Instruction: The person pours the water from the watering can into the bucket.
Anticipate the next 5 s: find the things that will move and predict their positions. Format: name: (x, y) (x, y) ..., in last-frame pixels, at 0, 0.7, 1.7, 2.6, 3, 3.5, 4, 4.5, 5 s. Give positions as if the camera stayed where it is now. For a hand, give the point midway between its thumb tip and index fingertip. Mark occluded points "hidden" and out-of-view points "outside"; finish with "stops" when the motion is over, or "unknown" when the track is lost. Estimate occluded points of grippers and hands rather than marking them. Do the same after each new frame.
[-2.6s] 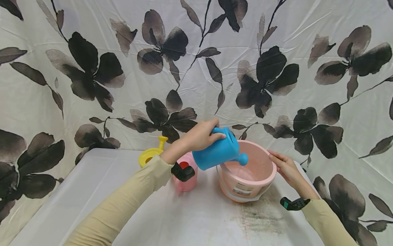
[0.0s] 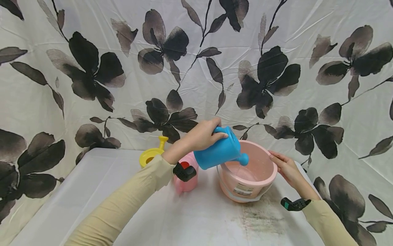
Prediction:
blue watering can: (217, 148) (219, 148) (222, 147) (225, 145) (226, 146) (225, 147) (225, 147) (223, 148) (220, 147)
left hand: (216, 135) (219, 135) (222, 134) (226, 132) (227, 133) (227, 133) (227, 134) (223, 133) (218, 133)

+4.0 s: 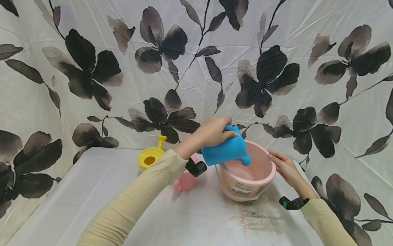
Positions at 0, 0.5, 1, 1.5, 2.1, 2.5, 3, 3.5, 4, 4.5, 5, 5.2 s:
blue watering can: (224, 146) (222, 147) (219, 147) (220, 146) (220, 148) (218, 149) (214, 150) (216, 152) (211, 152) (199, 151) (170, 146) (156, 143)
left hand: (226, 133) (222, 133) (216, 133) (222, 132) (224, 133) (215, 134) (207, 135) (199, 139) (193, 142) (178, 145) (148, 145) (134, 143)

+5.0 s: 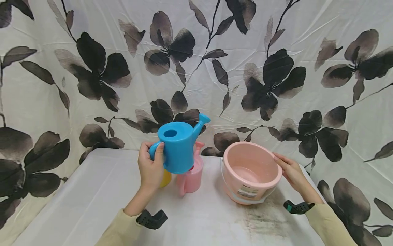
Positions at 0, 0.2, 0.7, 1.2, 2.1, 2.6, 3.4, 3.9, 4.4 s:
blue watering can: (177, 147) (164, 144) (132, 142) (121, 150) (125, 165) (125, 168) stops
left hand: (156, 145) (142, 142) (110, 144) (100, 151) (107, 162) (107, 169) (106, 172) (133, 171) (147, 173)

